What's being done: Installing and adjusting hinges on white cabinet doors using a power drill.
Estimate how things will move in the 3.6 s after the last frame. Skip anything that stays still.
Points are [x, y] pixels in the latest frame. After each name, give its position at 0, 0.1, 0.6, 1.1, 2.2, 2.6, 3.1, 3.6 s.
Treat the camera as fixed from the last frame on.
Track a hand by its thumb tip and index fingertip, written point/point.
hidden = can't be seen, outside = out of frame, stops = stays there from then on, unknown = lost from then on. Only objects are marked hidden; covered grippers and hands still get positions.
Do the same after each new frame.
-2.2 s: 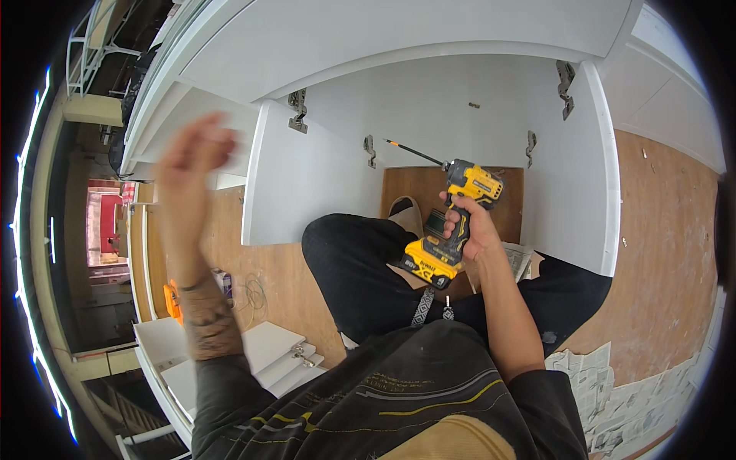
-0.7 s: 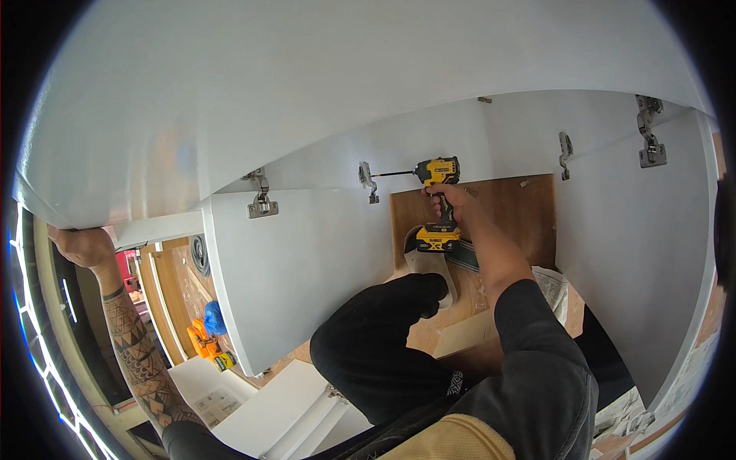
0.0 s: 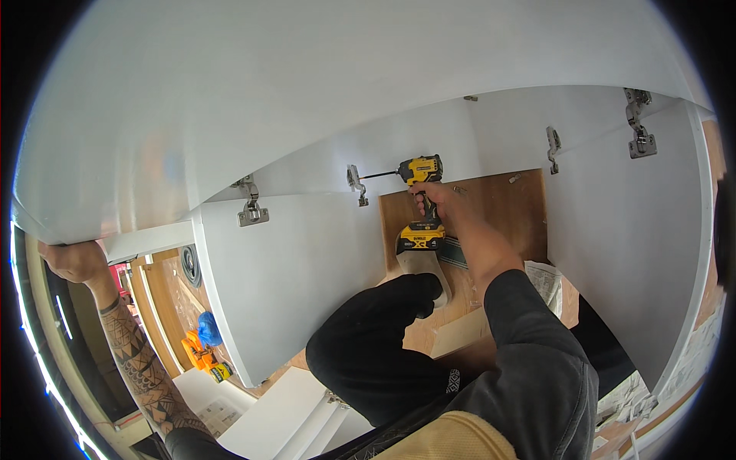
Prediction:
yellow and black cordless drill: [423, 198] [423, 198] [425, 194] [460, 222] [482, 247] [473, 249] [474, 256] [480, 278]
left hand: [61, 215]/[53, 210] [62, 214]/[53, 208] [60, 216]/[48, 197] [72, 173]/[60, 146] unknown
right hand: [410, 191]/[415, 192] [409, 191]/[415, 192] [408, 191]/[415, 194] [439, 216]/[445, 222] [462, 244]/[462, 239] [456, 246]/[456, 241] [451, 251]/[449, 246] [463, 269]/[453, 264]

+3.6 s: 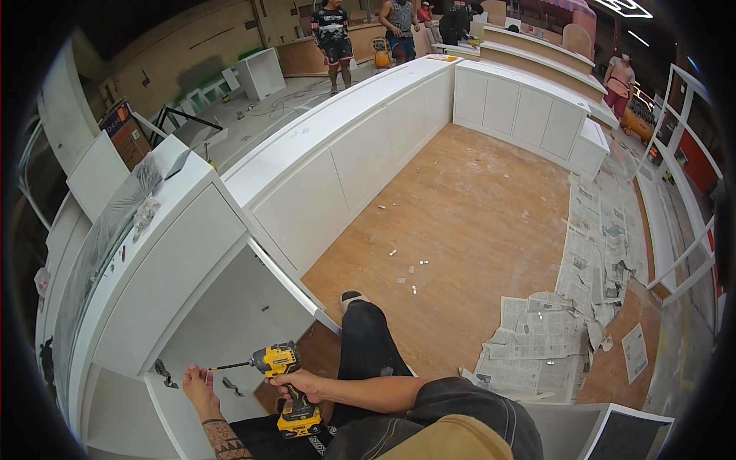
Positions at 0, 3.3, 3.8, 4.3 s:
yellow and black cordless drill: [287, 383] [292, 368] stops
right hand: [271, 382]/[267, 383] [281, 371]/[284, 371] stops

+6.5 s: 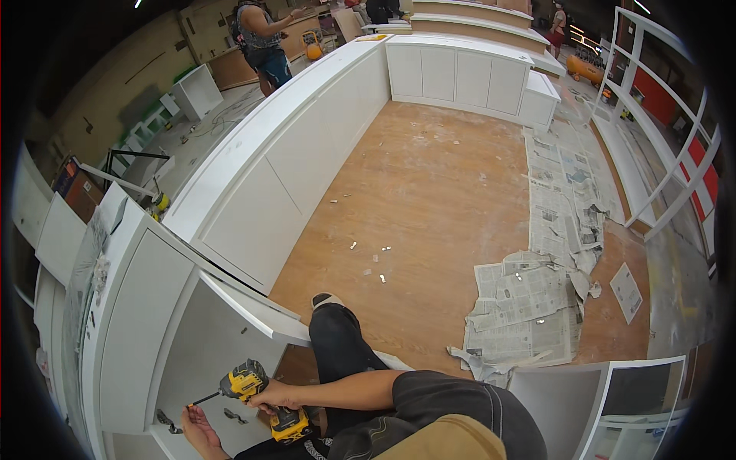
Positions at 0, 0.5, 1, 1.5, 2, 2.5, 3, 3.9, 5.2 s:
yellow and black cordless drill: [262, 396] [265, 395] [265, 399] [274, 396] [247, 403] [239, 408] [236, 409] [236, 407] [301, 396]
right hand: [249, 405]/[247, 403] [251, 402]/[249, 403] [253, 402]/[249, 404] [262, 395]/[261, 397] [234, 405]/[235, 408] [223, 415]/[226, 415] [222, 417]/[225, 416] [225, 413]/[228, 413] [289, 407]/[285, 403]

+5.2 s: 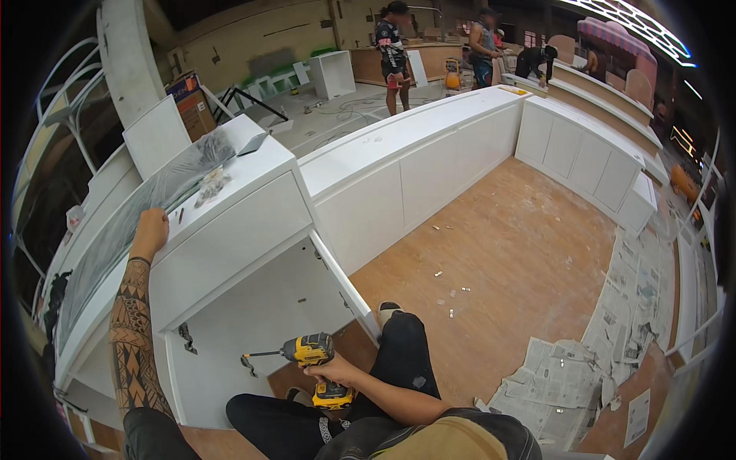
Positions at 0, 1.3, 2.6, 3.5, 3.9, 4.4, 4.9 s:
yellow and black cordless drill: [321, 366] [308, 368] [292, 361] [271, 360] stops
left hand: [164, 220]/[163, 223] [211, 345]/[214, 339] [151, 316]/[146, 311] [108, 278]/[86, 259] stops
right hand: [305, 369]/[303, 365] [292, 370]/[290, 366] [284, 356]/[280, 356] [258, 360]/[257, 360] stops

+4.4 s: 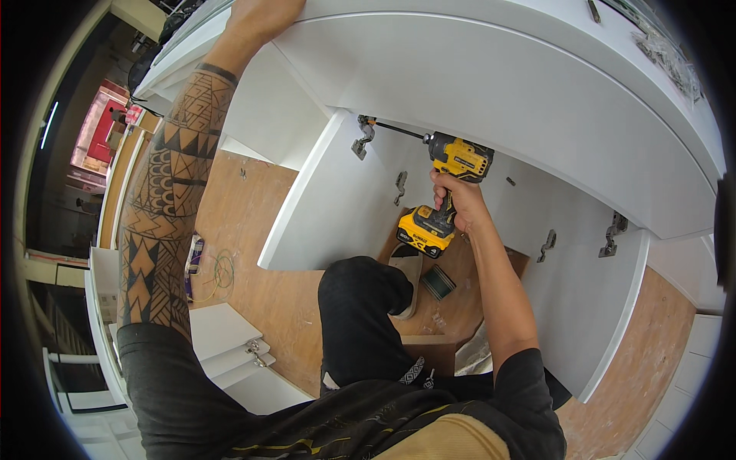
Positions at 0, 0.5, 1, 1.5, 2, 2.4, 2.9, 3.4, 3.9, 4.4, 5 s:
yellow and black cordless drill: [449, 187] [444, 184] [451, 238] [460, 260] [459, 263] [453, 262] [449, 265] [442, 259] [439, 213] [437, 208] [434, 181]
left hand: outside outside outside outside [371, 17]/[363, 15] [393, 156]/[390, 148] [400, 152]/[402, 154] [390, 152]/[393, 154] [389, 141]/[388, 132] [384, 143]/[383, 137] [379, 130]/[380, 126]
right hand: [433, 175]/[434, 174] [429, 172]/[430, 170] [445, 222]/[444, 221] [453, 246]/[457, 241] [456, 245]/[457, 241] [451, 244]/[451, 240] [443, 249]/[442, 243] [437, 245]/[434, 241] [432, 195]/[427, 194] [427, 194]/[422, 191] [423, 170]/[422, 172]

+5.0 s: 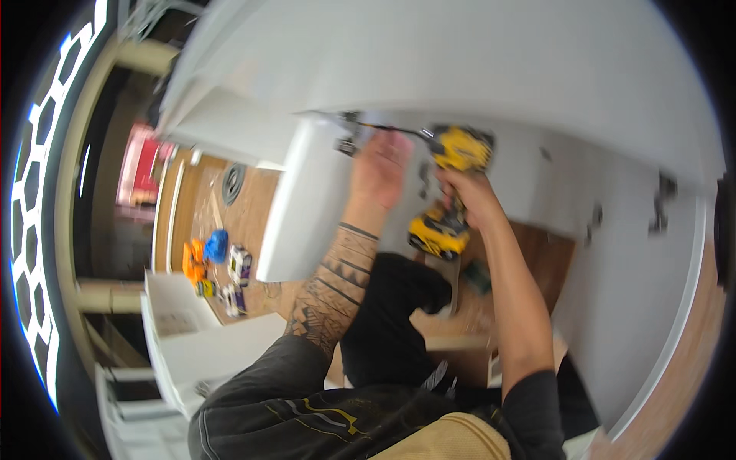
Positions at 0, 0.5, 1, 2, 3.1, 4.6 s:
yellow and black cordless drill: [453, 184] [477, 147] [464, 147] [490, 223] [189, 339] hidden
white cabinet door: [633, 293] [633, 293] [633, 293] [633, 293] [624, 235] [631, 257]
dark smartphone: [477, 277] [477, 277] [477, 277] [477, 277] [477, 277] [479, 251]
left hand: [382, 135]/[383, 130] [415, 119]/[415, 118] [397, 126]/[398, 127] [400, 116]/[409, 123] [154, 341]/[162, 280] [475, 242]/[480, 238]
right hand: [438, 172]/[439, 175] [456, 137]/[458, 138] [449, 137]/[451, 141] [473, 221]/[478, 215] [656, 348]/[675, 334] [660, 358]/[643, 375]

